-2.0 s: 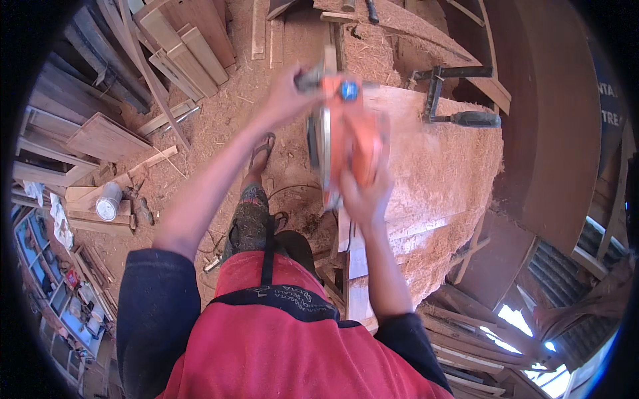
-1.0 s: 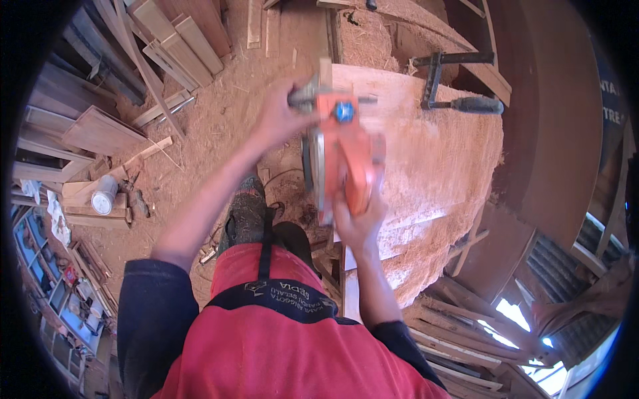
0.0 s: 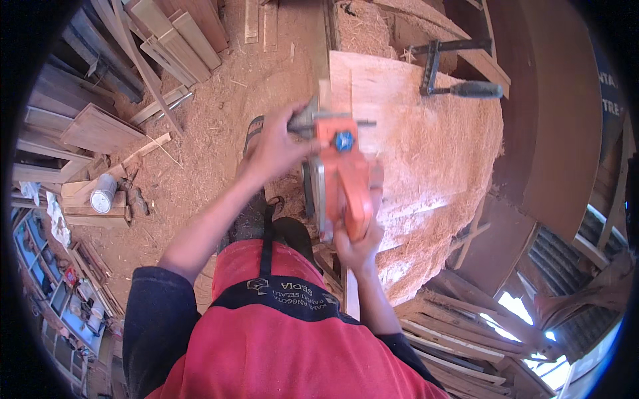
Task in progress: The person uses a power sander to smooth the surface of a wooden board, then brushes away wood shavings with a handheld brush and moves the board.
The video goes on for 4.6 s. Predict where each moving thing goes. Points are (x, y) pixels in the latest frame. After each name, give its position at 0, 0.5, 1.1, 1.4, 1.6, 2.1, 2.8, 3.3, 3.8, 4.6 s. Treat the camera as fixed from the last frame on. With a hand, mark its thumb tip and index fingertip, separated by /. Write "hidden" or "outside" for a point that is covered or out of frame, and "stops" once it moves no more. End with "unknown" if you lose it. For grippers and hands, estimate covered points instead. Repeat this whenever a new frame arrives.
orange electric planer: (344, 178) (345, 143) (345, 167) (342, 91) (346, 190) (345, 184) (345, 234) (345, 137) (346, 167) (341, 84)
left hand: (322, 145)/(303, 104) (324, 106)/(306, 71) (326, 129)/(308, 90) (321, 48)/(300, 20) (324, 155)/(307, 117) (324, 151)/(303, 109) (327, 211)/(310, 171) (324, 104)/(306, 71) (326, 134)/(310, 93) (322, 42)/(304, 19)
right hand: (341, 221)/(348, 208) (342, 179)/(355, 167) (339, 207)/(350, 194) (343, 116)/(355, 105) (342, 229)/(349, 219) (339, 228)/(347, 217) (337, 271)/(347, 259) (343, 184)/(351, 172) (344, 206)/(352, 197) (339, 108)/(351, 99)

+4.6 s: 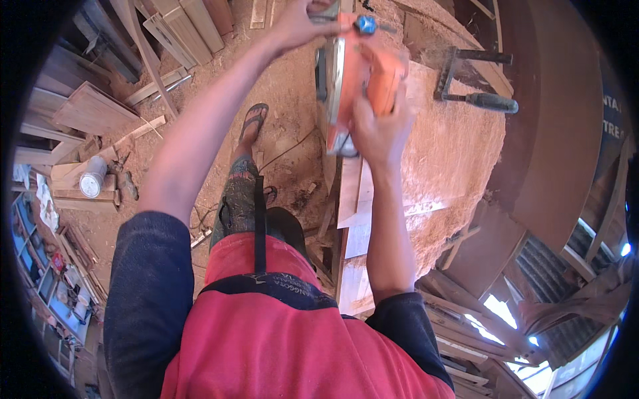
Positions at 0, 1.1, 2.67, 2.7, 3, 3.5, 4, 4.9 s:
orange electric planer: (361, 80) (354, 193) (361, 70) (362, 70) (356, 208) (356, 183) (345, 253) (355, 215)
left hand: (345, 34)/(326, 8) (335, 158)/(320, 121) (344, 31)/(325, 7) (346, 26)/(326, 3) (334, 178)/(321, 142) (339, 145)/(323, 107) (330, 233)/(317, 203) (331, 181)/(318, 148)
right hand: (360, 104)/(371, 97) (344, 232)/(354, 220) (367, 92)/(373, 83) (366, 93)/(372, 85) (344, 248)/(356, 235) (343, 221)/(358, 206) (335, 286)/(344, 276) (339, 251)/(353, 239)

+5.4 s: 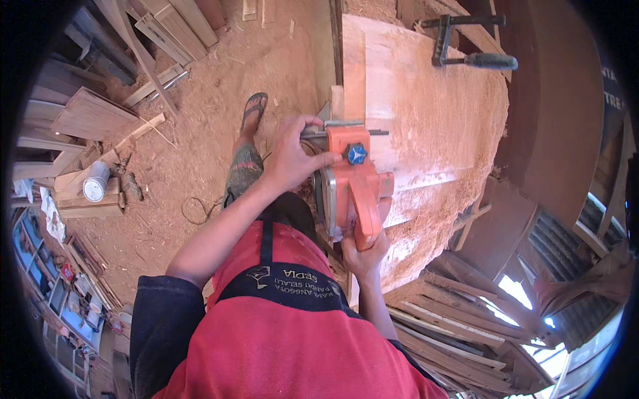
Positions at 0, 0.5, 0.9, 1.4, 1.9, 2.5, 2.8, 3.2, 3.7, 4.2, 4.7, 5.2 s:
orange electric planer: (354, 187) (356, 84) (310, 77) (332, 199) (350, 152) (360, 31) (355, 166) (359, 142) (363, 40) (359, 203) (357, 91) (372, 115)
left hand: (335, 159)/(317, 124) (337, 45)/(314, 18) (267, 29)/(238, 4) (307, 169)/(276, 136) (333, 117)/(308, 82) outside (332, 131)/(313, 95) (339, 104)/(316, 74) outside (339, 169)/(321, 137) (336, 50)/(316, 28) (245, 13)/outside
right hand: (346, 230)/(357, 218) (357, 115)/(365, 105) (307, 133)/(329, 99) (336, 247)/(343, 236) (345, 199)/(356, 188) (355, 58)/(366, 51) (352, 210)/(363, 200) (359, 193)/(368, 174) (364, 55)/(371, 51) (354, 242)/(362, 233) (354, 126)/(363, 115) (393, 202)/(396, 161)

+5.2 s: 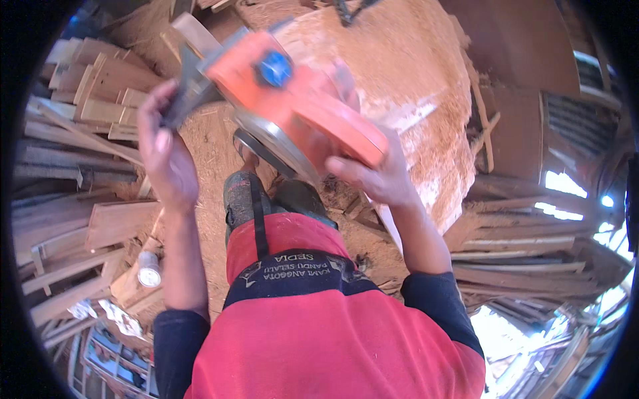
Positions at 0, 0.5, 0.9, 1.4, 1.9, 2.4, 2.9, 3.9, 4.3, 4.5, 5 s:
orange electric planer: (290, 110) (433, 232) (443, 206) stops
black metal F-clamp: (344, 12) (344, 12) (344, 12) (344, 12) (344, 12) (335, 2) outside outside outside outside outside
wooden panel with beveled edges: (374, 65) (374, 65) (374, 65) (374, 65) (374, 65) (374, 65) (374, 65) (374, 65) (374, 65) (374, 65) (361, 65)
left hand: (164, 116)/(171, 81) (268, 203)/(258, 195) (234, 205)/(224, 202) (225, 198)/(217, 200) (243, 4)/(239, 8) outside outside outside outside outside outside
right hand: (332, 162)/(328, 130) (439, 244)/(441, 240) (452, 208)/(459, 202) (449, 212)/(460, 205) (425, 59)/(422, 56) outside outside outside (365, 93)/(379, 92) (349, 167)/(358, 180) (338, 174)/(341, 184)

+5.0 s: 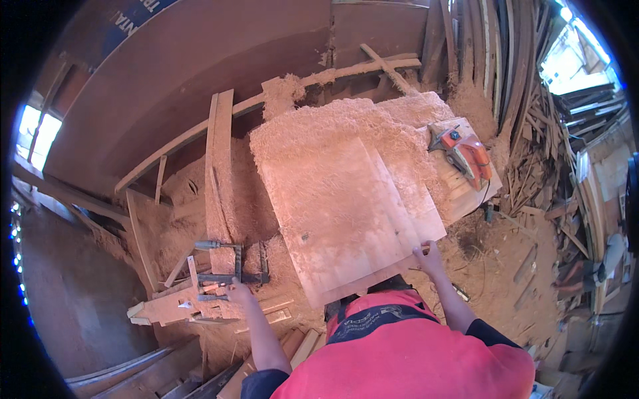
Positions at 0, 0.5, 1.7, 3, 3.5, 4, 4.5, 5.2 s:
wooden panel with beveled edges: (337, 214) (340, 219) (323, 296) outside outside outside outside hidden
left hand: (239, 276)/(238, 279) (306, 285)/(303, 288) (325, 395)/(311, 376) outside/(404, 397) outside outside (410, 359)/(411, 356) (318, 312)/(305, 314)
right hand: (419, 250)/(426, 247) (416, 234)/(415, 237) (410, 277)/(398, 277) (416, 361)/(409, 356) (458, 302)/(455, 296) (456, 308)/(456, 304) (452, 283)/(449, 279) (440, 227)/(437, 222)

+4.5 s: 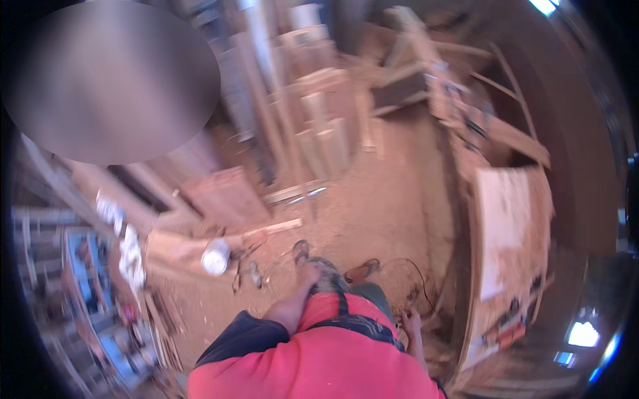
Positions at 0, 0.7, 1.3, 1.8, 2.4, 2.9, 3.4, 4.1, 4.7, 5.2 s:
black metal F-clamp: (477, 122) (477, 122) (477, 122) (477, 122) (477, 122) (465, 126) (487, 124) (508, 144) (512, 159) (516, 157)
pale wooden panel with dark streaks: (506, 229) (506, 229) (500, 226) (492, 226) (486, 224) (475, 224) (492, 215) stops
left hand: (312, 258)/(309, 260) (441, 170)/(434, 159) (462, 173)/(457, 170) (462, 167)/(457, 167) (462, 171)/(450, 168) (453, 115)/(442, 112) (481, 111)/(475, 117) (496, 136)/(489, 136) (509, 153)/(502, 150) (512, 152)/(503, 146)
right hand: (399, 310)/(401, 308) (469, 293)/(467, 293) (468, 288)/(466, 291) (468, 285)/(467, 285) (465, 287)/(465, 288) (474, 290)/(477, 297) (492, 238)/(494, 240) (512, 156)/(514, 160) (519, 171)/(521, 175) (522, 169)/(524, 176)

